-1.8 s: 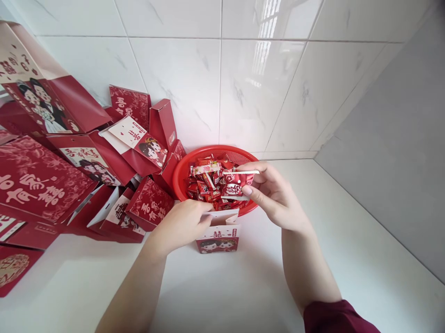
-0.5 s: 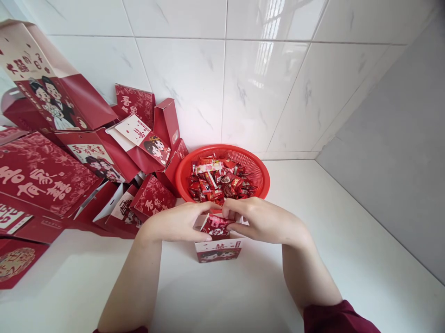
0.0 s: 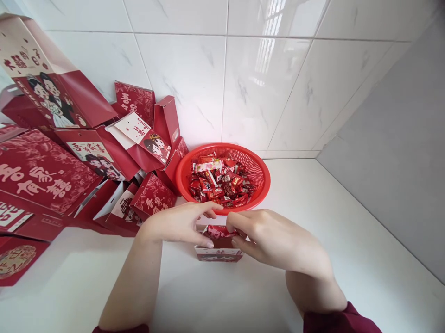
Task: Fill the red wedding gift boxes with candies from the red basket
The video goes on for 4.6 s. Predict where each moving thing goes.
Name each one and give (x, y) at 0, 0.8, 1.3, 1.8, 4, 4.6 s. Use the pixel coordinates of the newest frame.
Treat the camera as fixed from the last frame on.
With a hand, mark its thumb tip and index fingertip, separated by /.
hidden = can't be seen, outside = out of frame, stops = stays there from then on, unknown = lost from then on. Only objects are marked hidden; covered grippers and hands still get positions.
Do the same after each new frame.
left hand: (213, 248)/(224, 214) (212, 249)/(224, 212) (217, 212)/(203, 224) (209, 194)/(200, 209) (209, 200)/(207, 195) (207, 192)/(204, 187)
right hand: (241, 232)/(241, 239) (236, 231)/(235, 242) (234, 217)/(223, 221) (237, 199)/(238, 210) (221, 209)/(220, 206) (204, 183)/(206, 178)

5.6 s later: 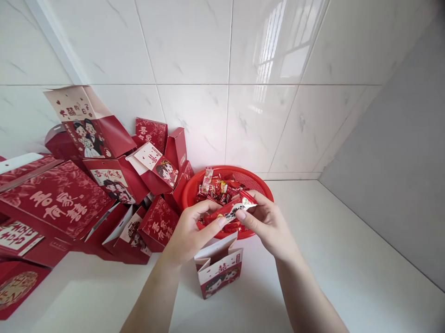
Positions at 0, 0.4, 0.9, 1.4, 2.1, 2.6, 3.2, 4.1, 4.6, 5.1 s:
red and white snack packet: (233, 209) (231, 215) (235, 209) (239, 212) (234, 213) (230, 208) (228, 206) (230, 203) (227, 203) (218, 210)
left hand: (226, 218)/(227, 216) (231, 220)/(230, 222) (229, 223)/(232, 232) (237, 229)/(236, 233) (237, 226)/(234, 231) (230, 220)/(226, 235) (231, 224)/(220, 232) (227, 218)/(225, 225) (231, 226)/(224, 219) (217, 214)/(218, 223)
right hand: (239, 211)/(236, 207) (234, 206)/(232, 214) (238, 205)/(235, 211) (238, 208)/(231, 206) (234, 207)/(232, 214) (230, 206)/(228, 214) (229, 206)/(227, 218) (233, 202)/(228, 212) (226, 214)/(232, 218) (221, 228)/(228, 229)

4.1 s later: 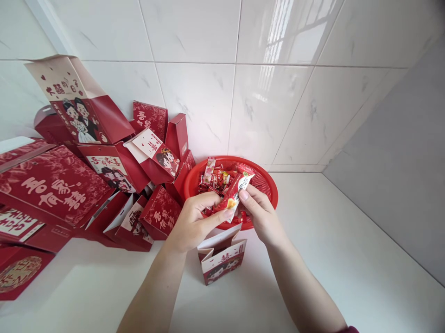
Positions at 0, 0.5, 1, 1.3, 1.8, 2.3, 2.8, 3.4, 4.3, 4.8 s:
red and white snack packet: (236, 193) (233, 193) (223, 200) (223, 198) (215, 202) (181, 191) (180, 200) (190, 202) (191, 213) (196, 195)
left hand: (233, 209)/(230, 216) (237, 217)/(229, 209) (222, 204)/(223, 214) (226, 204)/(225, 213) (215, 194)/(219, 189) (173, 175)/(184, 179) (183, 172)/(181, 190) (188, 170)/(189, 193) (195, 179)/(184, 205) (188, 183)/(197, 183)
right hand: (240, 192)/(234, 202) (232, 205)/(237, 209) (227, 219)/(234, 220) (225, 215)/(228, 214) (220, 217)/(226, 216) (239, 204)/(236, 206) (240, 203)/(240, 209) (247, 198)/(247, 204) (242, 199)/(242, 205) (243, 200)/(244, 205)

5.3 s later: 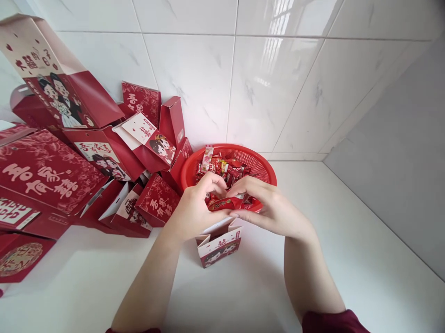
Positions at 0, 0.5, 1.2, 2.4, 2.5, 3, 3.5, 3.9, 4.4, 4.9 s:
open red and white gift box with cartoon couple: (220, 244) (221, 237) (212, 221) (221, 238) (220, 240) (223, 236) (218, 235) (217, 241) (220, 238) (219, 234)
red and white snack packet: (226, 204) (283, 264) (289, 276) hidden hidden (231, 212) hidden hidden hidden hidden
left hand: (235, 211)/(226, 190) (220, 213)/(219, 223) (191, 196)/(199, 191) (216, 213)/(226, 223) (211, 217)/(224, 223) (227, 206)/(221, 219) (227, 205)/(213, 219) (221, 207)/(211, 221) (212, 161)/(208, 159) (210, 160)/(205, 157)
right hand: (234, 216)/(229, 201) (259, 239)/(242, 228) (261, 249)/(242, 238) (217, 211)/(223, 216) (211, 217)/(216, 219) (230, 219)/(230, 215) (217, 245)/(211, 238) (216, 241)/(209, 236) (218, 299)/(212, 286) (218, 290)/(218, 281)

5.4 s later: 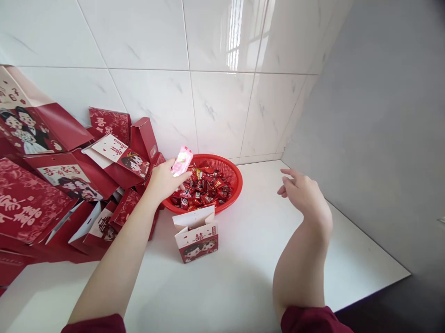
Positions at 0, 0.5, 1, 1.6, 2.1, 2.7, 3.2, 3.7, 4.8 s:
long pink candy packet: (182, 161) (198, 194) (194, 195) (184, 182) (171, 173) (180, 189) (194, 185) (158, 172) (150, 169)
small red and cream cartoon gift box: hidden hidden hidden hidden hidden hidden hidden (194, 188) (202, 179)
left hand: (191, 173)/(186, 171) (205, 211)/(203, 190) (184, 218)/(177, 225) (170, 198)/(169, 211) (154, 189)/(154, 203) (157, 204)/(152, 217) (169, 198)/(163, 210) (141, 188)/(135, 198) (142, 183)/(138, 192)
right hand: (285, 178)/(279, 168) (205, 200)/(200, 197) (200, 191)/(203, 198) (177, 205)/(187, 215) (161, 200)/(167, 213) (177, 193)/(180, 197) (191, 182)/(202, 206) (207, 172)/(207, 175) (206, 192)/(200, 172)

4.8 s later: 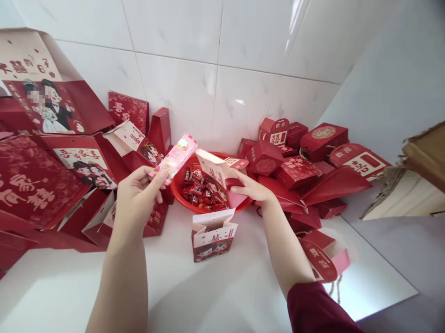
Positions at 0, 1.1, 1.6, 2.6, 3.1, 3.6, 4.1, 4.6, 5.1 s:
long pink candy packet: (174, 160) hidden (206, 193) (206, 193) (206, 193) (206, 193) (206, 193) (206, 193) hidden
small red and cream cartoon gift box: (221, 176) (296, 157) (345, 212) stops
open red gift box with rounded flaps: hidden (234, 173) (238, 154) (262, 134) (261, 120) (314, 175) (295, 230) (295, 230) hidden
red double-happiness gift box with gold cord: (322, 257) (322, 257) (322, 257) outside (370, 202) (405, 215) stops
red gift box with red rope handle: (264, 157) (264, 157) (264, 157) (264, 157) (264, 157) (264, 157) (228, 189) (233, 170) (289, 218)
left hand: (169, 174)/(163, 183) (243, 188)/(228, 164) (229, 146)/(225, 145) (257, 123)/(258, 135) (252, 108)/(252, 121) (329, 155)/(316, 174) (262, 187)/(249, 167) (244, 182)/(244, 147) (278, 231)/(336, 181)
right hand: (229, 189)/(221, 169) (303, 172)/(321, 160) (354, 209)/(367, 194) (444, 234)/outside (376, 206)/(395, 200) (357, 214)/(368, 183) (303, 242)/(310, 221) (312, 235)/(313, 219) (322, 242)/(337, 187)

